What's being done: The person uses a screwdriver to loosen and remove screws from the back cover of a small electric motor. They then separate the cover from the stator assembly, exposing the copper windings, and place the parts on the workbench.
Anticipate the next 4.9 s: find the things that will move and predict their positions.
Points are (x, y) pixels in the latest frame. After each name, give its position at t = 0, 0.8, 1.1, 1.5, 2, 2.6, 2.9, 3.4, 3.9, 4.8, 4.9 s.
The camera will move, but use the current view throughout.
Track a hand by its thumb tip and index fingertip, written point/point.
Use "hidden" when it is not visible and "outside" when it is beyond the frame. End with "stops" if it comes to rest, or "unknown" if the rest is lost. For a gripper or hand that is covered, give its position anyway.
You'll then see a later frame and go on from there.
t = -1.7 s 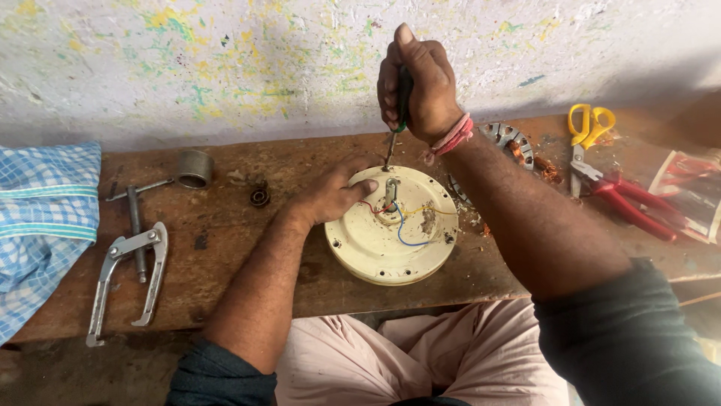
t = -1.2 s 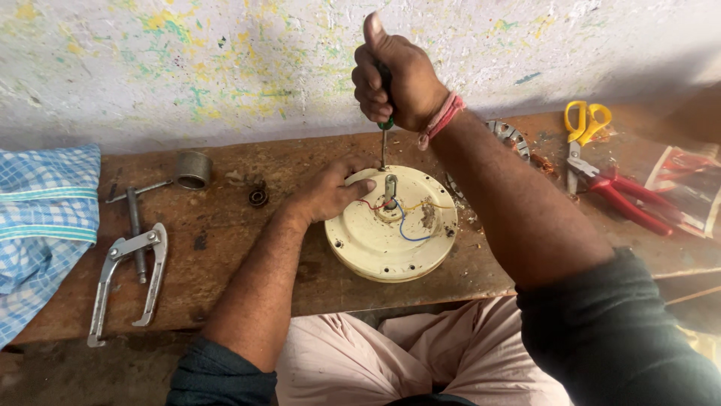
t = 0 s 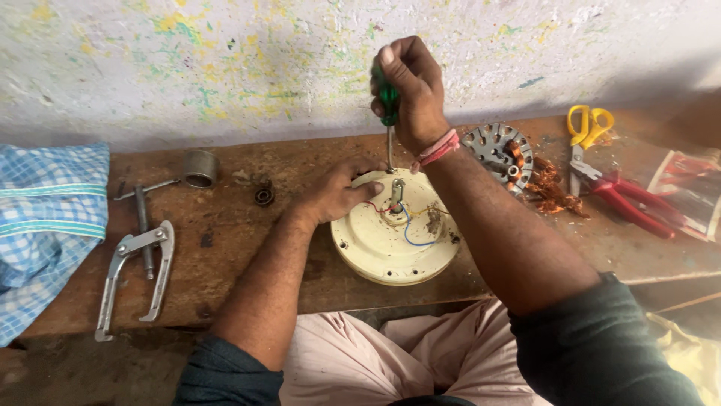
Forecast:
green-handled screwdriver: (389, 111) (451, 109) (440, 106) (413, 111) (406, 113) (399, 108) (398, 110) (392, 117) (403, 100) (394, 106) (398, 105)
small metal screw: (391, 170) (349, 239) stops
small metal screw: (455, 238) (455, 238) (455, 238) (395, 167) stops
right hand: (399, 41)/(384, 60) (495, 36)/(455, 57) (475, 36)/(442, 57) (433, 43)/(408, 77) (421, 52)/(402, 91) (413, 32)/(394, 67) (420, 41)/(397, 70) (385, 32)/(391, 85) (427, 26)/(399, 60) (419, 42)/(392, 70) (424, 36)/(390, 77)

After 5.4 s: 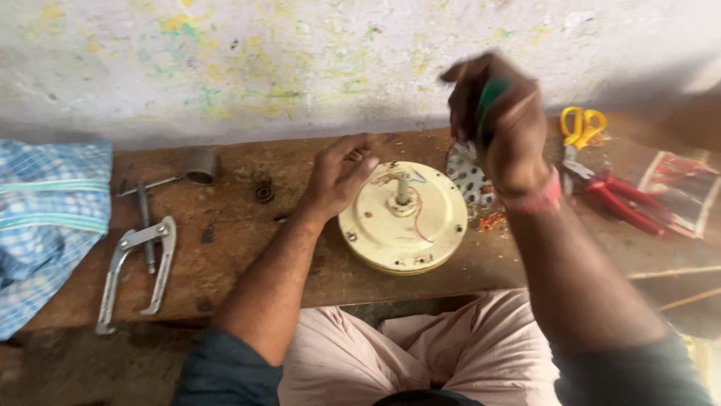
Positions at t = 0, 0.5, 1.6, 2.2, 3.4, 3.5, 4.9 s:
green-handled screwdriver: (488, 116) (475, 236) (492, 254) (485, 263) (510, 241) (531, 211) (388, 106)
cream motor cover with stator: (403, 215) (407, 215) (407, 222) (412, 228) (397, 220) (396, 219) (399, 225)
small metal screw: (351, 236) (351, 236) (351, 236) (351, 236) (351, 236) (351, 236) (371, 172)
left hand: (379, 158)/(383, 145) (413, 185)/(423, 172) (361, 214)/(361, 206) (371, 259)/(368, 256) (360, 183)/(369, 172) (361, 181)/(371, 172) (357, 189)/(372, 164)
right hand: (507, 106)/(459, 108) (460, 230)/(465, 206) (478, 237)/(483, 224) (465, 250)/(470, 235) (501, 237)/(502, 216) (510, 205)/(515, 192) (370, 116)/(395, 48)

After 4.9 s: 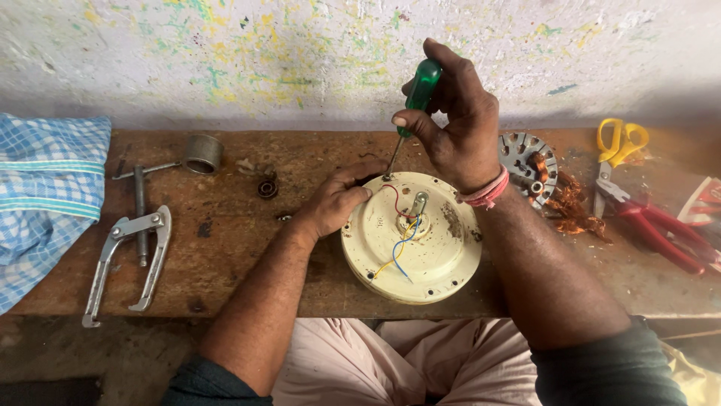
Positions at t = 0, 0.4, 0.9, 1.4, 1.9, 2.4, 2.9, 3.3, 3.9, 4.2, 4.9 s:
green-handled screwdriver: (413, 111) (394, 114) (402, 108) (332, 137) (321, 170) (339, 162) (307, 166) (295, 189) stops
left hand: (369, 193)/(388, 167) (369, 193)/(386, 169) (370, 192)/(388, 165) (369, 192)/(386, 172) (370, 191)/(382, 184) (368, 182)/(376, 174) (357, 172)/(359, 164) (376, 187)/(381, 176) (392, 181)/(377, 173) (392, 185)/(393, 177) (387, 181)/(372, 177)
right hand: (391, 119)/(427, 43) (398, 114)/(404, 50) (404, 101)/(418, 49) (382, 133)/(375, 114) (367, 170)/(361, 164) (380, 148)/(373, 145) (397, 151)/(384, 149) (404, 179)/(404, 176) (406, 180)/(406, 179) (411, 177)/(412, 178) (405, 179)/(408, 178)

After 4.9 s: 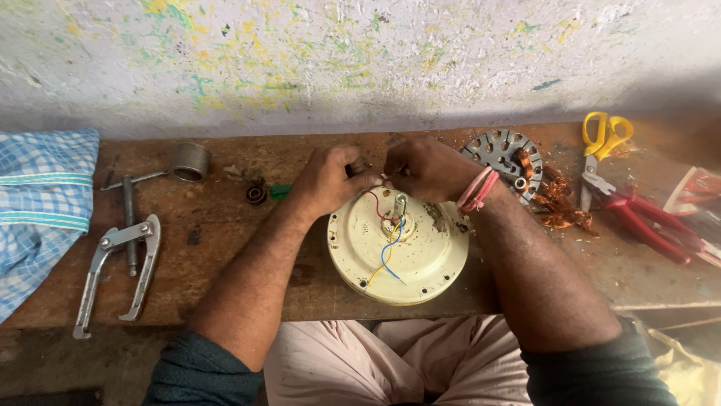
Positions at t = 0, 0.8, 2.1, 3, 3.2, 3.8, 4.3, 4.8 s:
small metal screw: (462, 227) (462, 227) hidden (362, 183) (363, 183) (368, 182) (373, 181) hidden
left hand: (373, 182)/(358, 178) (369, 185)/(363, 179) (337, 153)/(337, 139) (364, 188)/(367, 179) (361, 188)/(371, 172) (375, 182)/(376, 166) (376, 183)/(379, 173) (372, 184)/(361, 177)
right hand: (390, 179)/(393, 178) (390, 185)/(390, 177) (375, 177)/(362, 158) (386, 201)/(391, 175) (389, 199)/(395, 179) stops

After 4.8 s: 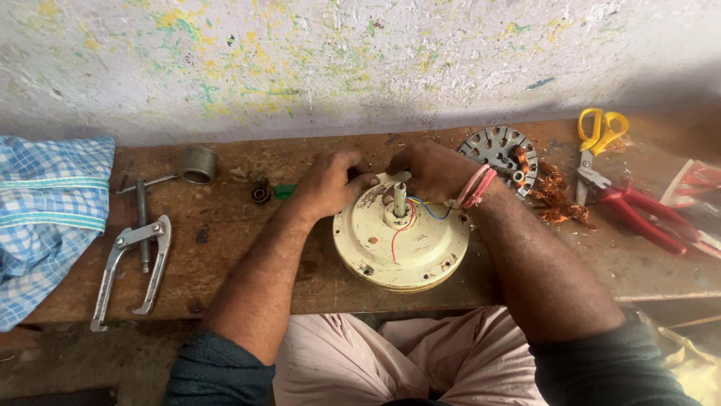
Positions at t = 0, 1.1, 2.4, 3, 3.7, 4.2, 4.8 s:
cream motor cover with stator: (401, 227) (402, 230) (402, 231) (403, 234) (397, 208) (271, 192) (293, 155)
left hand: (371, 183)/(361, 176) (373, 184)/(373, 162) (339, 146)/(342, 137) (418, 209)/(392, 166) (398, 172)/(382, 141) (276, 164)/(300, 135) (264, 133)/(274, 97)
right hand: (390, 193)/(393, 172) (390, 200)/(391, 171) (386, 173)/(391, 167) (405, 126)/(404, 125) (410, 119)/(411, 120) (386, 142)/(383, 140) (367, 162)/(354, 144)

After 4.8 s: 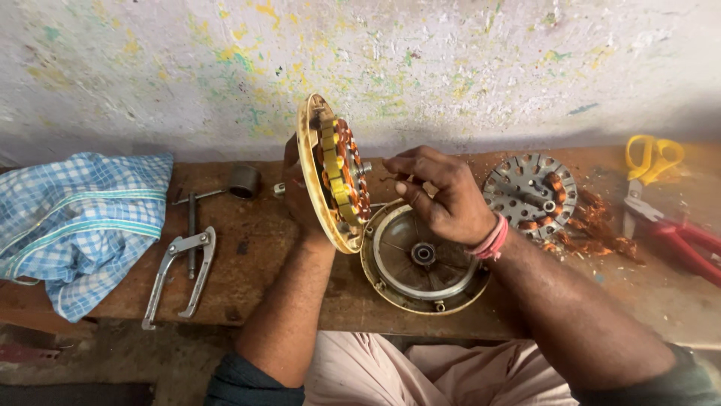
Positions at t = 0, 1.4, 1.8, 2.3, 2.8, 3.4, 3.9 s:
cream motor cover with stator: (332, 175) (343, 192) (347, 191) (359, 200) hidden hidden hidden
motor housing with rotor ring and bearing: (425, 255) (425, 255) (425, 255) (425, 255) (425, 255) (424, 252) (428, 237)
left hand: (306, 154)/(318, 120) (312, 172)/(326, 136) (313, 175)/(327, 134) (325, 178)/(337, 135) unknown
right hand: (401, 185)/(390, 167) (389, 192)/(389, 191) (394, 190)/(392, 195) (400, 190)/(402, 198) (394, 191)/(392, 190) (431, 203)/(413, 183) (432, 204)/(428, 174)

